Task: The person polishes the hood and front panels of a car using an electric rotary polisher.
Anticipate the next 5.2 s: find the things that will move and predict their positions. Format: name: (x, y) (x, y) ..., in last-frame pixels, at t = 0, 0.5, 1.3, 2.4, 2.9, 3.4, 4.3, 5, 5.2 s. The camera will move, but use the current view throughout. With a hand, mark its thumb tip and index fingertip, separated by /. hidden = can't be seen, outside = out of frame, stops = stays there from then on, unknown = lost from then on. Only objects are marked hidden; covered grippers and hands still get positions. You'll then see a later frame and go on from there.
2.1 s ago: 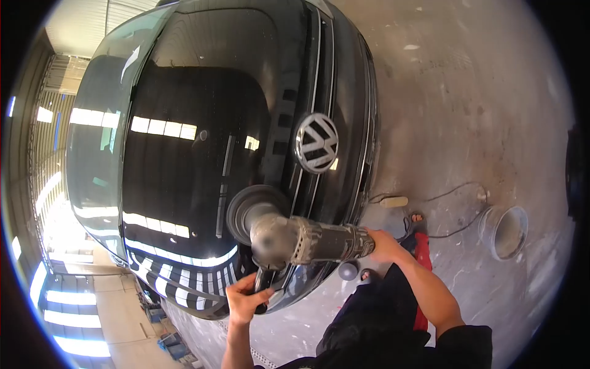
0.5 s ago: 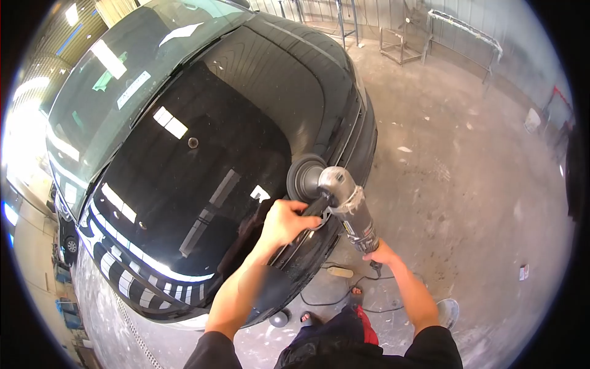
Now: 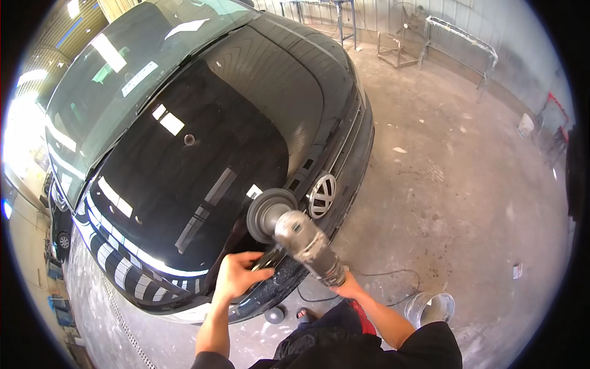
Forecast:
grey electric rotary polisher: (306, 244) (249, 306) (304, 211) (286, 194) (280, 177) (214, 258) (89, 222) (127, 145) (163, 107)
left hand: (271, 274)/(264, 259) (216, 334)/(201, 330) (243, 212)/(235, 217) (214, 222)/(214, 229) (212, 199)/(208, 207) (173, 309)/(173, 313) (79, 250)/(87, 257) (93, 173)/(98, 183) (118, 127)/(121, 138)
right hand: (331, 287)/(332, 275) (307, 319)/(303, 300) (358, 260)/(357, 257) (357, 248)/(354, 243) (362, 231)/(355, 223) (305, 279)/(301, 272) (129, 231)/(128, 229) (177, 166)/(177, 162) (212, 134)/(215, 129)

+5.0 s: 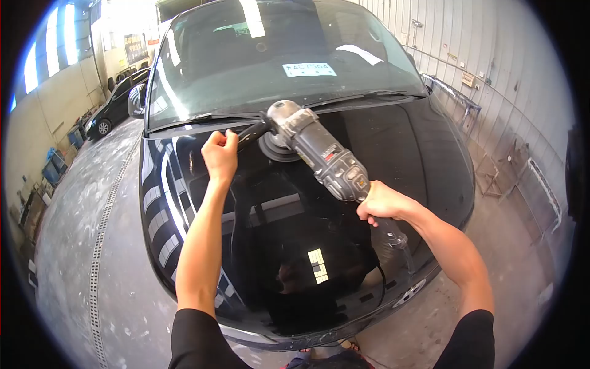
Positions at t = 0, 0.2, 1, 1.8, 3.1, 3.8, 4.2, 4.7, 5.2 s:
grey electric rotary polisher: (316, 148) (376, 143) (386, 146) (280, 195) (366, 203) (351, 241) (461, 225) (437, 241) (304, 304)
left hand: (231, 130)/(228, 145) (301, 112)/(293, 125) (312, 113)/(304, 126) (175, 188)/(177, 210) (264, 182)/(258, 205) (243, 229)/(239, 253) (414, 181)/(403, 194) (380, 209)/(370, 227) (200, 303)/(206, 318)
right hand: (364, 216)/(368, 214) (407, 208)/(411, 206) (420, 213)/(420, 207) (346, 246)/(347, 247) (410, 263)/(411, 265) (405, 295)/(404, 286) (466, 284)/(464, 283) (447, 303)/(445, 296) (382, 339)/(379, 326)

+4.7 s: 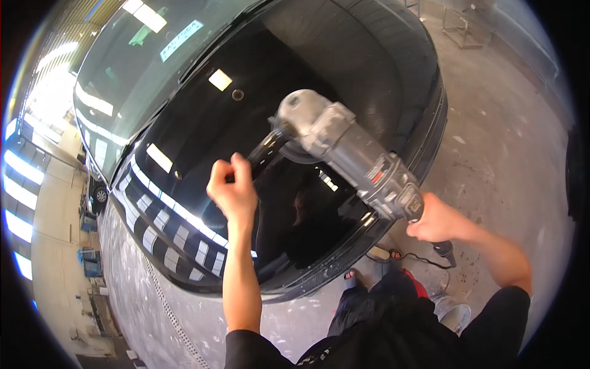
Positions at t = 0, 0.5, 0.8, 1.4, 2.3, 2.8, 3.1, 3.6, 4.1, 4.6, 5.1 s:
grey electric rotary polisher: (348, 152) (237, 269) (281, 254) (437, 138) (273, 303) (389, 231) (449, 157) (444, 161) (357, 267) (343, 281) (445, 176)
left hand: (236, 155)/(237, 179) (178, 295)/(190, 304) (195, 281)/(205, 295) (362, 109)/(356, 128) (204, 317)/(212, 321) (313, 243)/(312, 260) (408, 143)/(407, 158) (419, 149)/(416, 163) (299, 299)/(300, 307) (286, 312)/(287, 314) (430, 165)/(424, 177)
right hand: (411, 228)/(407, 218) (323, 292)/(321, 274) (367, 291)/(368, 269) (458, 220)/(455, 214) (339, 329)/(340, 314) (417, 279)/(418, 259) (461, 221)/(456, 208) (444, 223)/(440, 214) (375, 295)/(373, 281) (363, 304)/(363, 287) (426, 234)/(423, 220)

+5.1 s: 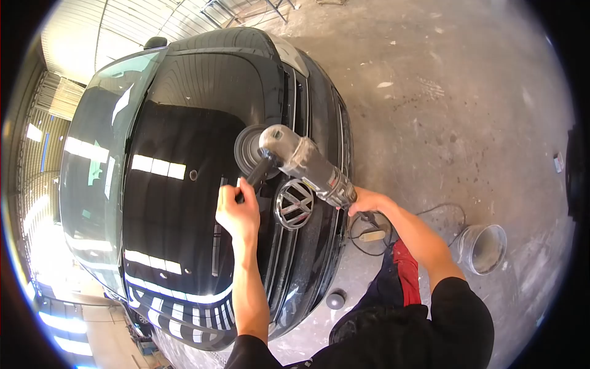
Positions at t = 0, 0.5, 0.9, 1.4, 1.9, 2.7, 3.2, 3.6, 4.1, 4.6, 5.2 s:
grey electric rotary polisher: (306, 164) (287, 255) (274, 325) (296, 254) (264, 314) (244, 237) (232, 322) (166, 324) (189, 330) (203, 328) (138, 317)
left hand: (242, 186)/(241, 199) (234, 301)/(238, 310) (240, 359)/(247, 359) (248, 308)/(247, 314) (244, 353)/(250, 354) (201, 278)/(197, 283) (219, 354)/(215, 358) (160, 340)/(164, 344) (174, 344)/(176, 349) (176, 340)/(173, 344) (128, 313)/(130, 317)
right hand: (350, 217)/(339, 206) (338, 276)/(331, 260) (326, 319)/(316, 306) (361, 267)/(355, 258) (321, 305)/(313, 292) (352, 250)/(341, 244) (281, 331)/(277, 322) (217, 348)/(213, 333) (246, 364)/(239, 352) (277, 366)/(274, 361) (180, 350)/(178, 344)

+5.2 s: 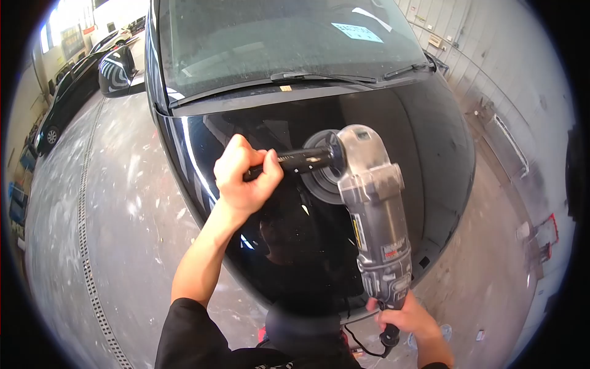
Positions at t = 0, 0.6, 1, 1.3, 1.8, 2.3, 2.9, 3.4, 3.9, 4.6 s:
grey electric rotary polisher: (374, 208) (266, 220) (353, 288) (388, 324) (326, 296) (390, 329) (360, 335) (403, 320) (382, 329) (349, 350)
left hand: (268, 152)/(257, 165) (139, 189)/(141, 209) (251, 275)/(242, 289) (333, 327)/(332, 328) (217, 278)/(212, 291) (368, 333)/(360, 335) (311, 343)/(299, 345) (389, 322)/(379, 324) (342, 334)/(331, 339) outside/(306, 361)
right hand: (378, 319)/(374, 305) (315, 321)/(318, 284) (362, 366)/(360, 341) outside (359, 360)/(362, 332) outside/(376, 362) outside/(386, 349) (391, 362)/(397, 347) (394, 365)/(398, 348) (366, 368)/(371, 351)

